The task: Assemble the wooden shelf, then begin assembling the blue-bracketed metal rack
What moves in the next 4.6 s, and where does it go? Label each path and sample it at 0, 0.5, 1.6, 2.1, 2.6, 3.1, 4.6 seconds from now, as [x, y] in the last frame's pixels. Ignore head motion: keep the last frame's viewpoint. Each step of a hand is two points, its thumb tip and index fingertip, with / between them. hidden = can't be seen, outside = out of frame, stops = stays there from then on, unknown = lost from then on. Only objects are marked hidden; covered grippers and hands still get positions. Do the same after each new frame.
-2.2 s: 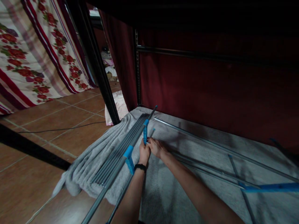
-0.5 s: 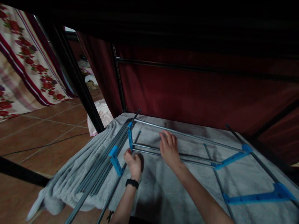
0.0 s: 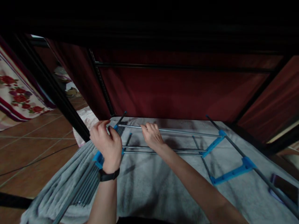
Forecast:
metal side frame with blue brackets: [97, 160] [91, 159] [96, 158] [96, 159] [97, 159] [96, 158] [99, 157]
left hand: [112, 128]/[111, 121] [112, 132]/[112, 134] [115, 133]/[116, 135] stops
right hand: [144, 131]/[141, 126] [142, 136]/[137, 136] [141, 135]/[139, 135] [142, 135]/[139, 135] [142, 135]/[139, 136] [140, 134]/[139, 136] [148, 136]/[143, 131]

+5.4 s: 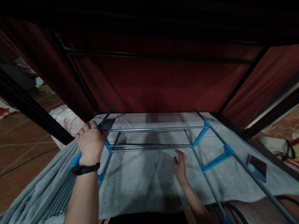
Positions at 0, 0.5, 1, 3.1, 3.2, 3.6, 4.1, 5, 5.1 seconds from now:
metal side frame with blue brackets: [76, 162] [80, 174] stops
left hand: [100, 131]/[96, 125] [155, 147]/[159, 143] [165, 145]/[168, 144] [163, 149]/[165, 147] [163, 149]/[165, 147] [163, 148]/[165, 147] [163, 148]/[166, 147] [163, 151]/[166, 147] [161, 152]/[163, 147]
right hand: [175, 159]/[175, 151] [193, 150]/[197, 144] unknown

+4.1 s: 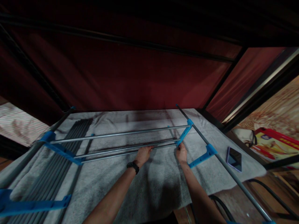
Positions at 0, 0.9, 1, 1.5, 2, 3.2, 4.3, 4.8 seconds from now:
left hand: [151, 150]/[154, 148] [151, 153]/[154, 149] [149, 155]/[151, 148] [134, 155]/[134, 154] [135, 156]/[134, 155] [134, 155]/[133, 155] [141, 157]/[143, 149] [141, 149]/[142, 147]

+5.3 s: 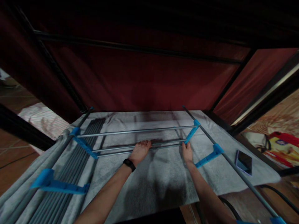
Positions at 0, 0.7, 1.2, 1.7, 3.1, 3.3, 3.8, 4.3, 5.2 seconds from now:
metal side frame with blue brackets: [62, 187] [63, 188] [66, 186] [67, 183] stops
left hand: [152, 146]/[152, 146] [102, 161]/[96, 156] [95, 154]/[93, 150] [97, 152]/[95, 150] [96, 149]/[95, 149] [99, 157]/[94, 153] [122, 155]/[124, 150] [126, 154]/[125, 151] [123, 154]/[127, 153]

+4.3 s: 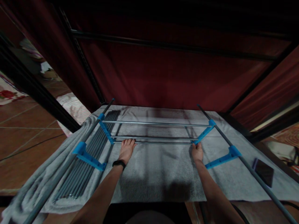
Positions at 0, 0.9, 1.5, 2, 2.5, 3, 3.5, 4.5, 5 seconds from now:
left hand: [136, 144]/[136, 142] [134, 144]/[137, 143] [134, 144]/[136, 142] [134, 144]/[137, 143] [137, 149]/[142, 142] [152, 141]/[152, 136] [152, 140]/[151, 139] [126, 136]/[127, 134] [110, 129]/[105, 125]

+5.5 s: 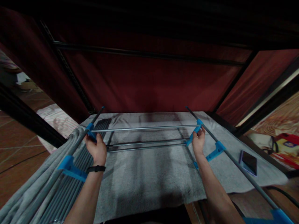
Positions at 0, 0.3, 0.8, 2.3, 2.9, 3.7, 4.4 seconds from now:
metal side frame with blue brackets: [73, 172] [73, 170] [74, 167] [79, 162] stops
silver metal rod: [145, 128] [145, 129] [148, 128] [151, 126] [148, 126] stops
left hand: [100, 135]/[92, 131] [95, 132]/[96, 130] [94, 129]/[95, 127] [97, 126]/[97, 125] stops
right hand: [194, 132]/[198, 127] [196, 128]/[197, 123] [198, 127]/[199, 122] unknown

